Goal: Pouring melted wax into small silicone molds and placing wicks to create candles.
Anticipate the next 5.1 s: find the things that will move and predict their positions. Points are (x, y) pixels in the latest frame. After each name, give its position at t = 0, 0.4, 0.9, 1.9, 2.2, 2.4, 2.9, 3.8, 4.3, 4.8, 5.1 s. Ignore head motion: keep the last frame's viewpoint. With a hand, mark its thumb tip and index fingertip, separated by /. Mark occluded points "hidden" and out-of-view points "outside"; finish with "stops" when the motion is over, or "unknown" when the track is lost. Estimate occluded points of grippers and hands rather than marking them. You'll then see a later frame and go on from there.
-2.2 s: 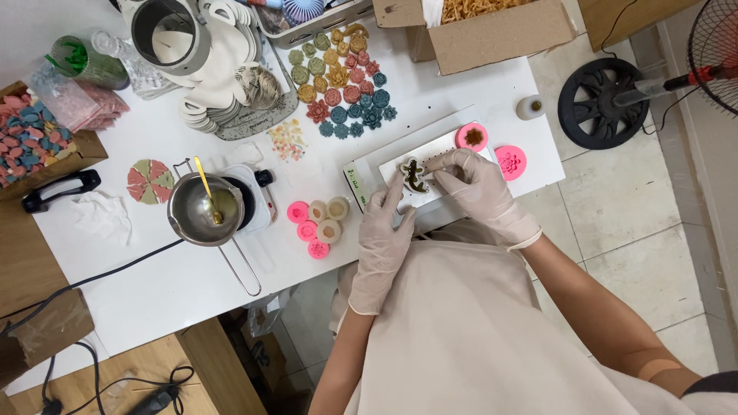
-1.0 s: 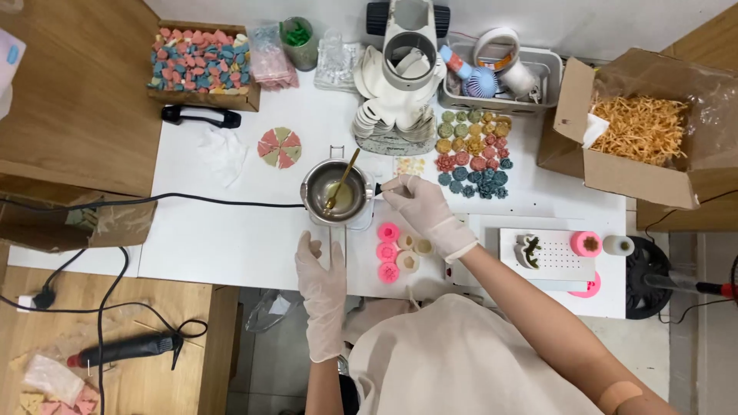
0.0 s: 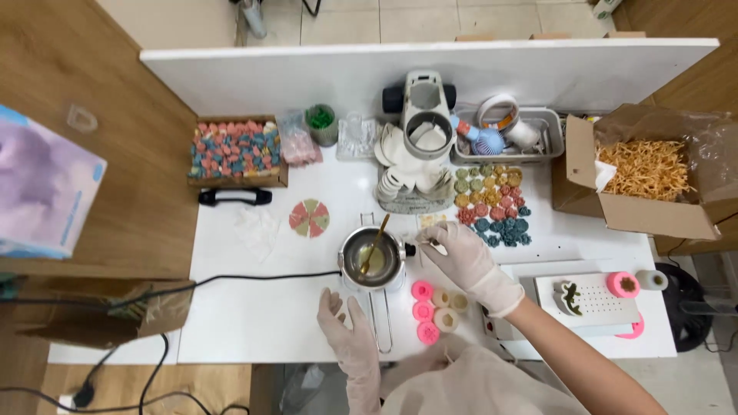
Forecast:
small white stick-like tool: (424, 242) (532, 244) (617, 241) (594, 250) (597, 248) (601, 246) (581, 253) (579, 253) (561, 267) stops
left hand: (354, 302)/(329, 291) (439, 302)/(430, 282) (515, 286)/(502, 267) (530, 299)/(521, 282) (517, 289)/(508, 270) (510, 283)/(500, 267) (513, 285)/(495, 270) (570, 312)/(531, 280) (575, 323)/(544, 281) stops
right hand: (423, 247)/(426, 239) (534, 253)/(531, 239) (625, 248)/(622, 239) (600, 256)/(593, 249) (605, 253)/(595, 249) (607, 250)/(598, 245) (589, 259)/(577, 250) (581, 259)/(572, 256) (568, 270)/(559, 267) stops

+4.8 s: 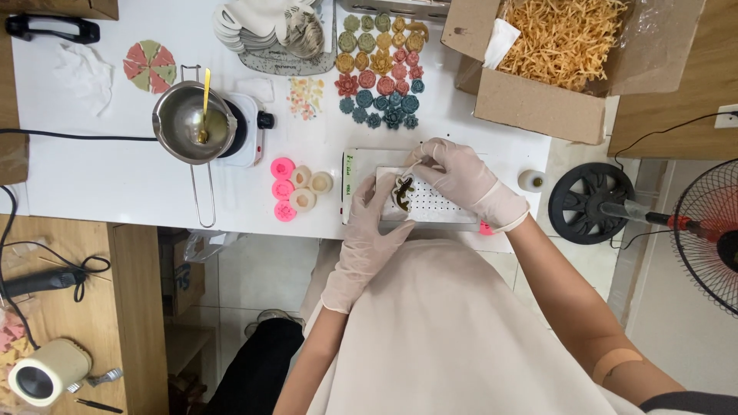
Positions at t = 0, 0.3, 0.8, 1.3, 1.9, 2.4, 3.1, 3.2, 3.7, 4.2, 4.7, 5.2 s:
small white stick-like tool: (411, 169) (406, 171) (400, 174) (399, 176) (402, 178) (399, 181) (403, 183) (405, 183) (407, 169) (338, 143) (255, 113) (252, 117)
left hand: (410, 225)/(390, 175) (409, 227)/(387, 178) (408, 227)/(387, 177) (407, 227)/(387, 178) (406, 229)/(386, 179) (408, 228)/(386, 178) (406, 228)/(385, 180) (406, 228)/(385, 180) (407, 228)/(378, 180) (258, 197)/(219, 179) (216, 185)/(221, 171) (217, 184)/(224, 169)
right hand: (417, 171)/(414, 162) (414, 173)/(405, 168) (408, 175)/(400, 167) (406, 179)/(400, 171) (406, 179)/(401, 171) (405, 181)/(399, 174) (410, 184)/(405, 175) (412, 184)/(408, 177) (415, 170)/(408, 167) (355, 138)/(341, 146) (251, 109)/(259, 109) (251, 113)/(258, 112)

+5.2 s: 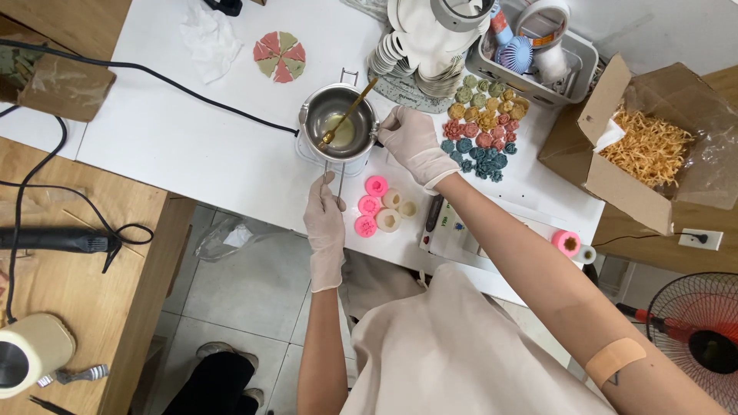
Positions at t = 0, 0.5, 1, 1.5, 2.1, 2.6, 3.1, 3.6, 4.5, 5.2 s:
small white stick-like tool: (379, 135) (500, 131) (581, 245) (547, 267) (545, 269) (538, 269) (543, 268) (544, 270) (537, 270) (538, 265)
left hand: (325, 188)/(332, 175) (336, 192)/(318, 177) (464, 225)/(464, 202) (507, 274)/(509, 270) (507, 276)/(511, 271) (508, 276)/(512, 271) (510, 277)/(513, 271) stops
right hand: (381, 132)/(386, 132) (504, 144)/(507, 129) (580, 252)/(583, 245) (549, 271)/(551, 266) (547, 273)/(549, 266) (541, 274)/(544, 267) (548, 273)/(549, 267) (548, 274)/(551, 269) (542, 272)/(544, 268) (545, 271)/(543, 265)

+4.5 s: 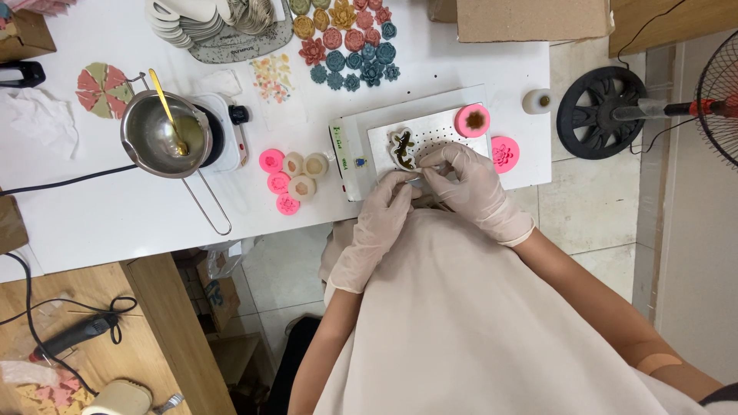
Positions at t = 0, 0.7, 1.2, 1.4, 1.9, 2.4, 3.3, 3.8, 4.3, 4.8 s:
small white stick-like tool: (421, 171) (420, 166) (424, 161) (419, 162) (332, 155) (199, 124) (371, 112) (418, 165) (421, 168) (421, 173)
left hand: (407, 188)/(414, 177) (406, 188)/(413, 175) (404, 187)/(412, 177) (404, 187)/(411, 176) (372, 197)/(377, 181) (188, 211)/(168, 210) (202, 200)/(176, 188) (406, 205)/(415, 195) (415, 200)/(423, 189) (415, 201)/(422, 189)
right hand: (427, 171)/(429, 164) (427, 168)/(426, 162) (434, 163)/(431, 157) (430, 162)/(427, 160) (350, 160)/(345, 146) (193, 118)/(201, 119) (373, 117)/(374, 109) (429, 168)/(427, 158) (430, 172)/(427, 162) (427, 176)/(425, 165)

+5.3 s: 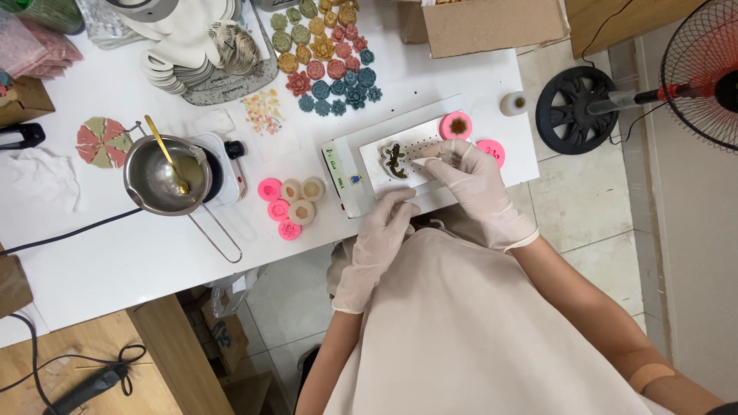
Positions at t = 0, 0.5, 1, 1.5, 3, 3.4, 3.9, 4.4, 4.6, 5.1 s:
small white stick-like tool: (422, 160) (402, 156) (382, 146) (193, 160) (401, 139) (397, 147) (388, 151) stops
left hand: (407, 208)/(411, 194) (340, 206)/(347, 190) (331, 197)/(335, 180) (225, 228)/(185, 234) (355, 175)/(354, 156) (372, 182)/(375, 157) (373, 180)/(373, 151) stops
right hand: (431, 163)/(424, 152) (426, 156)/(411, 158) (393, 149)/(390, 141) (198, 163)/(197, 154) (407, 145)/(405, 134) (402, 148)/(396, 142) stops

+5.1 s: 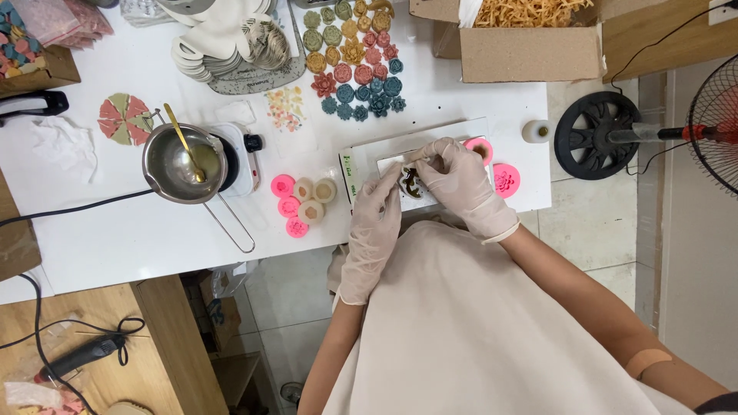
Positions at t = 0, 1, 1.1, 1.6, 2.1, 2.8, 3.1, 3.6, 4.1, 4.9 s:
small white stick-like tool: (411, 165) (412, 162) (412, 161) (410, 160) (407, 161) (368, 153) (305, 158) (240, 165) (313, 131) (422, 138)
left hand: (396, 192)/(398, 162) (396, 190)/(400, 160) (396, 189)/(400, 160) (397, 187)/(398, 155) (394, 185)/(398, 159) (350, 163)/(367, 158) (301, 166)/(319, 157) (223, 176)/(242, 167) (190, 173)/(182, 163) (380, 187)/(381, 169)
right hand: (420, 164)/(416, 158) (422, 161)/(418, 156) (422, 159)/(418, 155) (420, 160)/(417, 156) (415, 158)/(412, 156) (377, 150)/(376, 147) (311, 161)/(303, 150) (258, 164)/(245, 153) (321, 135)/(313, 126) (431, 146)/(424, 135)

